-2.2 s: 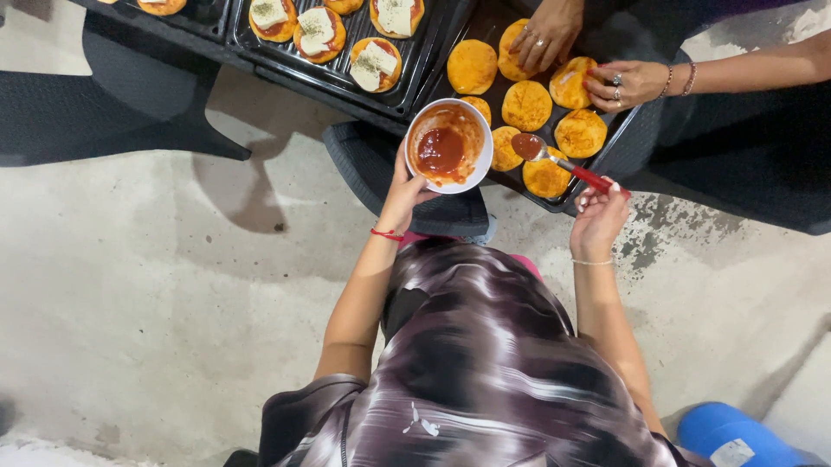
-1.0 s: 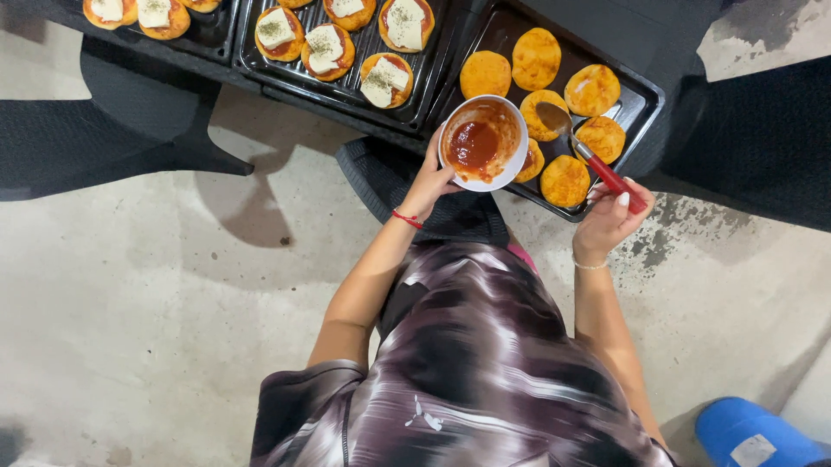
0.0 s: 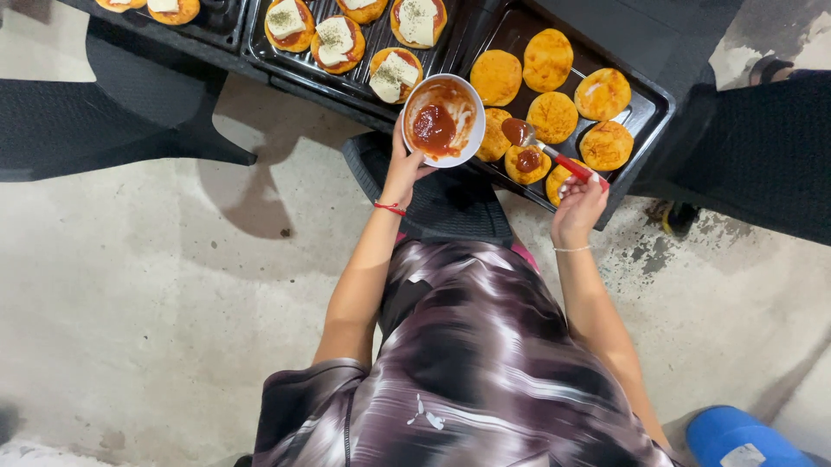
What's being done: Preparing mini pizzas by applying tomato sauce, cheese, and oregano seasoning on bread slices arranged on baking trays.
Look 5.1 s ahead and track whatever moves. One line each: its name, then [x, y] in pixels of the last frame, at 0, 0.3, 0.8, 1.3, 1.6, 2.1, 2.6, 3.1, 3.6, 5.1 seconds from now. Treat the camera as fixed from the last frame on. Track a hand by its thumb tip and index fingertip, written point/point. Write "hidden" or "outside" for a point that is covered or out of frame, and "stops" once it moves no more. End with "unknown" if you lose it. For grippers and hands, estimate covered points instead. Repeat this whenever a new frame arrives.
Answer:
white sauce bowl: [443, 121] [435, 121] [465, 129] [475, 121] [450, 114] [447, 118] [476, 112] [483, 101] [463, 100] [515, 117]
red-handled metal spoon: [552, 153] [531, 150] [533, 142] [517, 147] [545, 105] [534, 95] [528, 116] [510, 138] [594, 83] [552, 151]
left hand: [425, 154]/[401, 112] [419, 155]/[391, 114] [439, 159]/[425, 109] [451, 152]/[436, 105] [432, 147]/[411, 105] [429, 156]/[408, 111] [448, 144]/[434, 91] [460, 143]/[437, 90] [446, 141]/[420, 94] [480, 150]/[477, 88]
right hand: [598, 173]/[593, 173] [560, 163]/[561, 158] [576, 156]/[576, 148] [559, 154]/[552, 153] [595, 125]/[586, 127] [555, 110]/[560, 103] [565, 134]/[569, 125] [552, 152]/[544, 157] [627, 111]/[622, 111] [588, 180]/[592, 170]

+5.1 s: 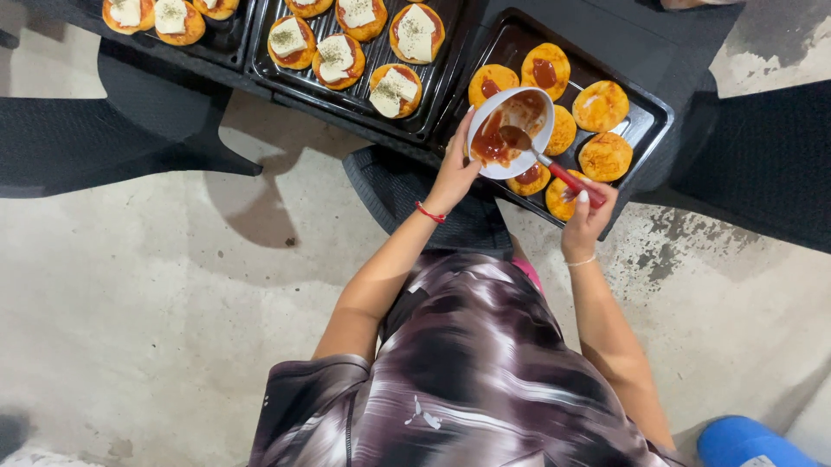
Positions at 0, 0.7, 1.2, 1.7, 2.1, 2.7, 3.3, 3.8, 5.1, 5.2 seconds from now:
white sauce bowl: [510, 132] [500, 122] [494, 125] [509, 85] outside outside stops
red-handled metal spoon: [549, 163] [551, 158] [573, 161] [583, 158] [583, 175] [569, 179] [578, 171] [579, 112] [521, 89] [533, 99]
left hand: [477, 163]/[473, 103] [482, 165]/[452, 115] [472, 167]/[447, 117] [480, 123]/[458, 80] [573, 10]/outside [456, 121]/[459, 107] [458, 194]/[458, 178] [449, 221]/[443, 204] [435, 236]/[428, 219] [435, 238]/[428, 221]
right hand: [585, 192]/[589, 181] [586, 189]/[577, 190] [581, 191]/[591, 183] [615, 192]/[613, 189] [567, 215]/[563, 198] [578, 195]/[582, 185] [588, 183]/[588, 176] [590, 123]/[589, 115] [536, 102]/[533, 90] [546, 113]/[545, 103]

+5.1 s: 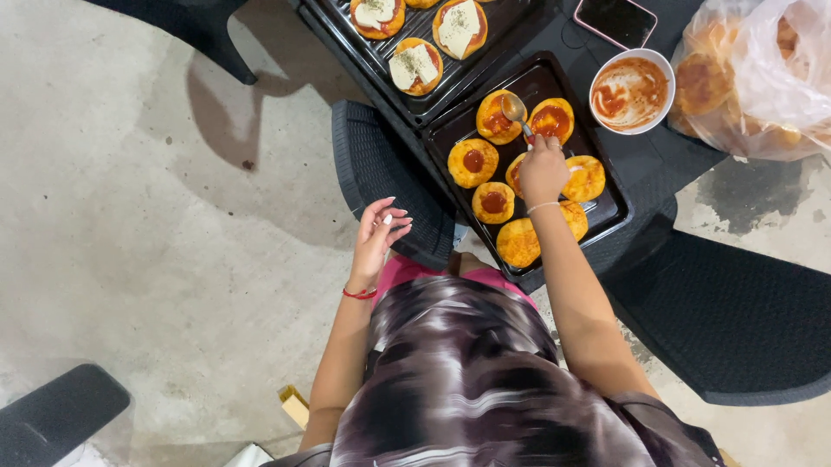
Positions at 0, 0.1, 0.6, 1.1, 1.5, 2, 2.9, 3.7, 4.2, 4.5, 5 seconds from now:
red-handled metal spoon: [527, 131] [533, 146] [530, 153] [509, 179] [500, 187] [528, 226] [550, 218] [565, 142] [565, 154] [576, 210] [619, 235]
left hand: [389, 218]/[391, 199] [387, 220]/[389, 201] [390, 222]/[393, 203] [389, 225]/[392, 207] [390, 226]/[393, 208] [394, 228]/[398, 211] [402, 226]/[408, 209] [401, 220]/[405, 203] [437, 202]/[443, 187] [553, 103]/[563, 89] [582, 87]/[585, 76]
right hand: [534, 149]/[536, 138] [538, 163]/[541, 155] [537, 169]/[539, 158] [519, 193]/[521, 181] [511, 197]/[510, 186] [537, 240]/[537, 230] [556, 234]/[560, 224] [570, 156]/[575, 148] [568, 167]/[570, 161] [577, 230]/[583, 221] [612, 255]/[628, 244]

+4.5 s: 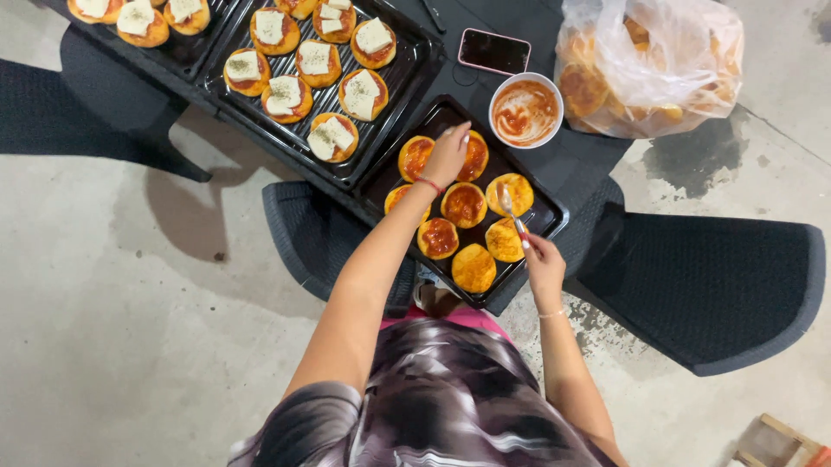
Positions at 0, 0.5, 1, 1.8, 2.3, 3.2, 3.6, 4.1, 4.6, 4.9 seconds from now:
white sauce bowl: [526, 110] [524, 119] [546, 169] [547, 182] [547, 175] [533, 176] [534, 169] [535, 103] [526, 97] [526, 95]
red-handled metal spoon: [518, 224] [560, 239] [564, 193] [578, 204] [550, 211] [524, 222] [524, 225] [534, 227] [537, 228] [530, 216]
left hand: [467, 136]/[473, 121] [491, 114]/[491, 104] [499, 170]/[512, 134] [500, 182]/[510, 150] [505, 176]/[514, 154] [496, 175]/[503, 162] [494, 171]/[502, 158] [506, 111]/[502, 106] [494, 116]/[491, 107] [476, 150]/[476, 133]
right hand: [524, 243]/[528, 232] [559, 259]/[570, 245] [585, 219]/[575, 201] [590, 233]/[589, 218] [559, 232]/[557, 217] [538, 238]/[532, 225] [538, 241]/[533, 229] [538, 245]/[542, 228] [544, 238]/[544, 230] [534, 235]/[536, 222]

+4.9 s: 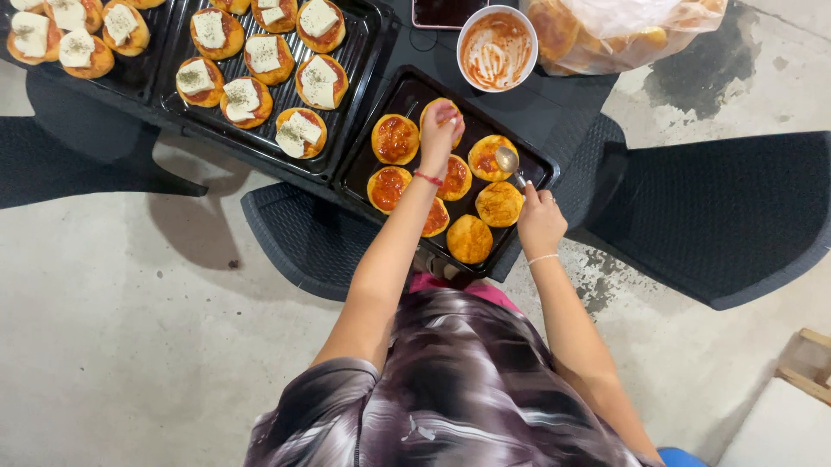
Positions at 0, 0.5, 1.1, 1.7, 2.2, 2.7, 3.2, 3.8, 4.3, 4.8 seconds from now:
red-handled metal spoon: [521, 179] [529, 190] [517, 184] [514, 199] [494, 202] [421, 240] [411, 250] [435, 262] [435, 255] [449, 270]
left hand: [453, 120]/[449, 101] [408, 223]/[409, 205] [401, 231]/[403, 214] [394, 240]/[399, 225] [316, 232]/[325, 220] [231, 211]/[244, 223] [231, 213]/[248, 225] outside/[26, 381] outside outside
right hand: [528, 198]/[527, 184] [538, 207]/[536, 197] [524, 200]/[524, 189] [519, 220]/[524, 204] [496, 217]/[497, 211] [420, 255]/[423, 251] [408, 268]/[412, 260] [433, 284]/[434, 270] [436, 281]/[436, 266] [446, 293]/[447, 280]

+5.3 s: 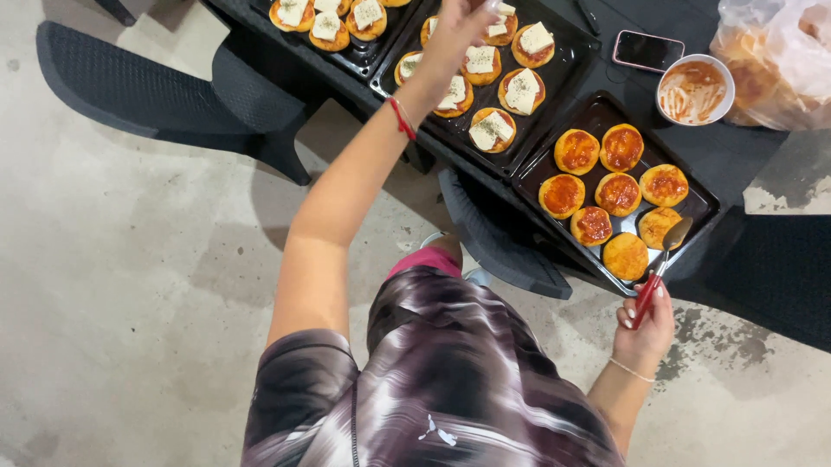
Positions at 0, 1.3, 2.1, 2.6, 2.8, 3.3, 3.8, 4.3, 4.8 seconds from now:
red-handled metal spoon: [658, 269] [523, 328] [687, 340] [730, 282] [695, 279] [713, 263] [718, 246] [716, 247] [711, 220]
pink rectangular sauce container: hidden outside [534, 119] [658, 233] [664, 226] [644, 207] [629, 204] [645, 203] [652, 213]
left hand: [494, 12]/outside outside [495, 142]/[495, 138] [607, 256]/[598, 252] [618, 252]/[606, 248] [607, 236]/[597, 236] [600, 235]/[591, 237] [614, 237]/[604, 239] [617, 244]/[605, 246]
right hand: [657, 288]/[652, 279] [523, 337]/[536, 329] [679, 361]/[678, 347] [753, 297]/[751, 290] [722, 292]/[719, 286] [734, 279]/[730, 267] [737, 261]/[738, 250] [740, 253]/[729, 246] [741, 227]/[733, 222]

